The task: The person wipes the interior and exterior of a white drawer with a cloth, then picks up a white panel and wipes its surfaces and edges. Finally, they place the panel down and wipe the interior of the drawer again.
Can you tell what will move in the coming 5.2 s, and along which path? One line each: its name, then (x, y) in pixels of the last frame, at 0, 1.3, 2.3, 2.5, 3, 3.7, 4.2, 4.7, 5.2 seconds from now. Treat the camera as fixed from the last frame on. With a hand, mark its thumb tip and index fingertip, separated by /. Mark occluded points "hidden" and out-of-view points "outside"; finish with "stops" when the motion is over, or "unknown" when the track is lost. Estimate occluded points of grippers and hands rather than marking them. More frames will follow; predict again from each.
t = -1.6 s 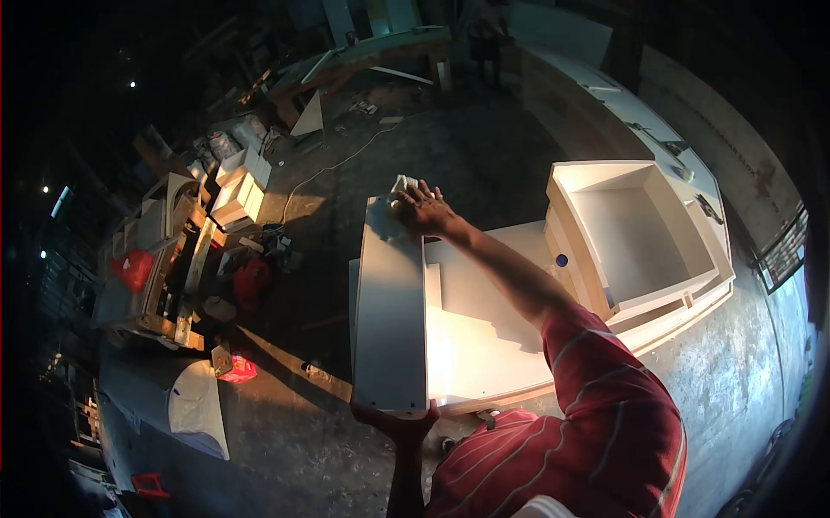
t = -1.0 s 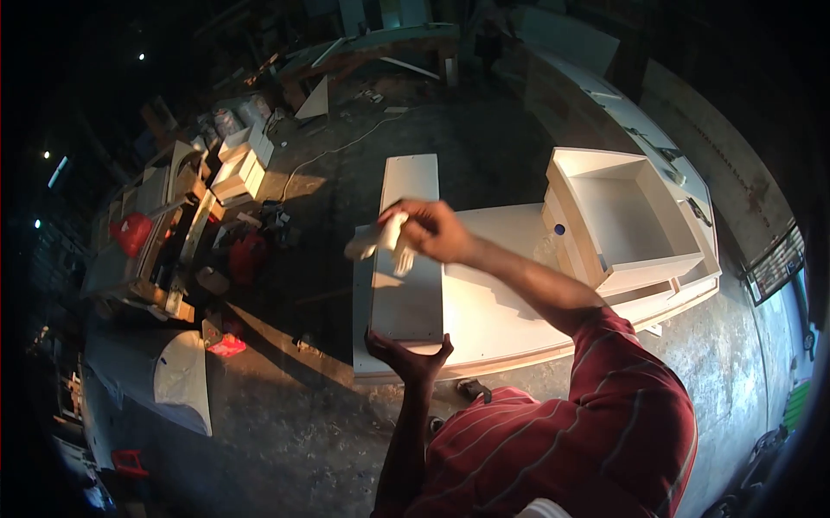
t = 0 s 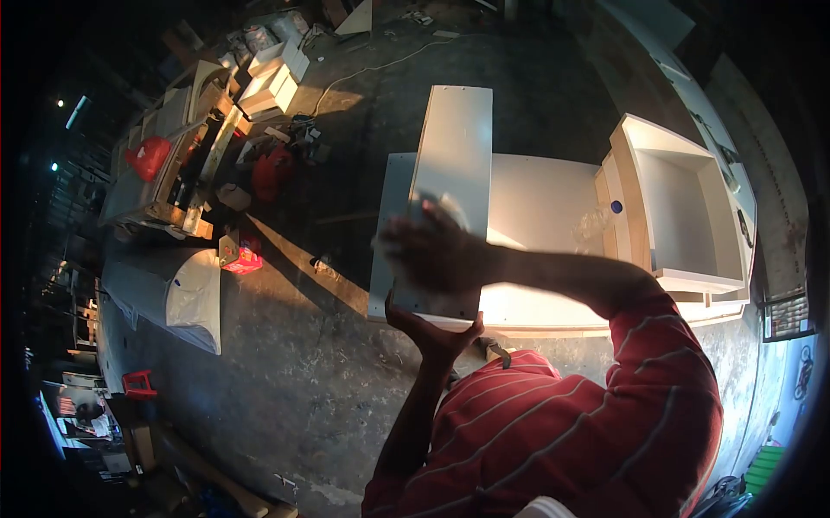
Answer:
whitish wiping cloth: (425, 233) (449, 241) (443, 218) (446, 220) (446, 220) (443, 251) (432, 237) (437, 196) (441, 200)
left hand: (477, 309)/(397, 292) (487, 291)/(431, 240) (467, 250)/(456, 244) (468, 254)/(458, 244) (470, 254)/(458, 245) (457, 267)/(434, 233) (501, 312)/(430, 271) (473, 304)/(386, 294) (470, 308)/(386, 293)
right hand: (428, 237)/(406, 229) (464, 130)/(441, 116) (420, 222)/(419, 208) (424, 228)/(426, 213) (429, 229)/(421, 214) (430, 218)/(427, 210) (429, 260)/(420, 211) (446, 208)/(428, 173) (446, 200)/(430, 174)

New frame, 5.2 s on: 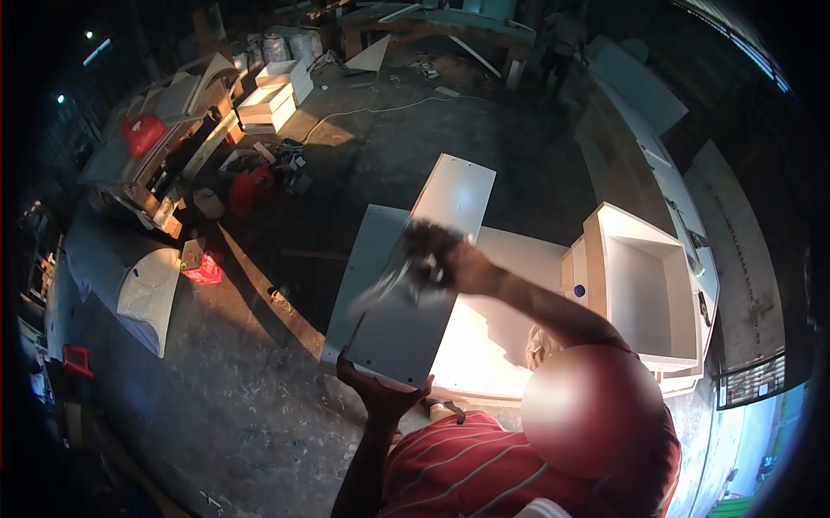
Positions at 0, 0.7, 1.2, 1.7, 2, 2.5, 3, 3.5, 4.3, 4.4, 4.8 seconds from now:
whitish wiping cloth: (418, 265) (434, 220) (468, 186) (444, 208) (467, 173) (413, 332) (416, 271) (432, 311) (421, 237) (413, 290) (452, 160)
left hand: (429, 372)/(351, 346) (429, 371)/(358, 345) (429, 372)/(352, 347) (427, 372)/(356, 346) (429, 371)/(358, 350) (434, 373)/(357, 350) (437, 366)/(358, 342) (437, 367)/(358, 348) (424, 381)/(345, 369) stops
right hand: (423, 267)/(412, 239) (419, 233)/(409, 211) (440, 194)/(440, 170) (420, 226)/(427, 186) (437, 166)/(452, 145) (393, 351)/(377, 315) (432, 258)/(419, 234) (424, 300)/(428, 302) (425, 218)/(396, 221) (411, 319)/(393, 289) (446, 158)/(445, 149)

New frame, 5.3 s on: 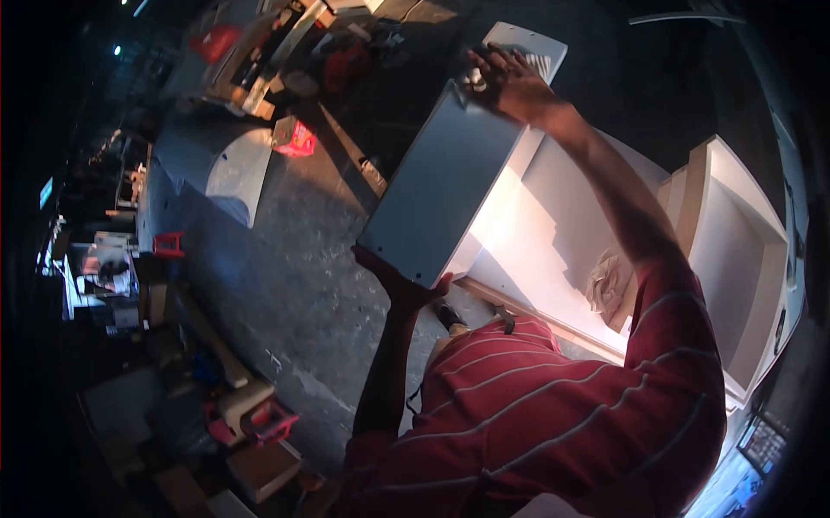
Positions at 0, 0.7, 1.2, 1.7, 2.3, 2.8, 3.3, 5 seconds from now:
white wooden drawer: (456, 175) (442, 193) (418, 239) (444, 214) (487, 183) (467, 194) (485, 185) (504, 173)
whitish wiping cloth: (499, 71) (421, 202) (446, 170) (455, 158) (465, 143) (485, 75) (498, 92) (514, 142)
left hand: (452, 275)/(363, 247) (466, 257)/(368, 234) (465, 261)/(363, 231) (452, 262)/(347, 236) (444, 276)/(344, 231) (467, 228)/(395, 161) (465, 233)/(415, 163) (488, 237)/(454, 155)
right hand: (468, 88)/(472, 49) (429, 224)/(416, 188) (442, 188)/(428, 167) (428, 199)/(423, 169) (446, 174)/(434, 141) (470, 96)/(457, 64) (492, 101)/(493, 91) (510, 152)/(509, 141)

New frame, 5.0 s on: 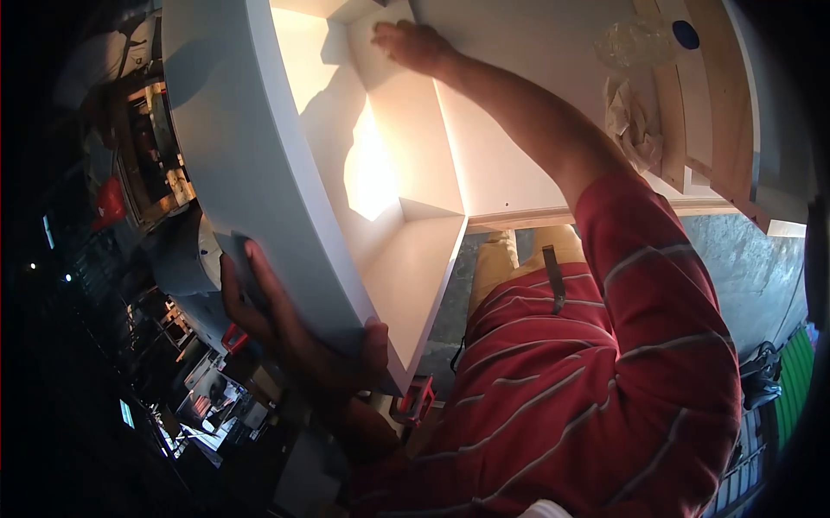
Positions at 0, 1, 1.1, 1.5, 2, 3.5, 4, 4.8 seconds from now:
white wooden drawer: (337, 175) (339, 161) (342, 166) (344, 164) (338, 172) (327, 180) (331, 142) (321, 100)
whitish wiping cloth: (385, 35) (399, 2) (441, 12) (372, 56) (379, 82) (424, 199) outside outside
left hand: (387, 329)/(248, 245) (280, 275)/(231, 260) (256, 252)/(222, 245) (356, 299)/(234, 226) (403, 317)/(256, 225) (395, 310)/(253, 230) (393, 304)/(257, 227) (388, 314)/(245, 230)
right hand: (390, 50)/(378, 39) (404, 17)/(398, 13) outside/(436, 0) (376, 51)/(377, 42) (397, 80)/(380, 76) (435, 204)/(420, 201) outside outside

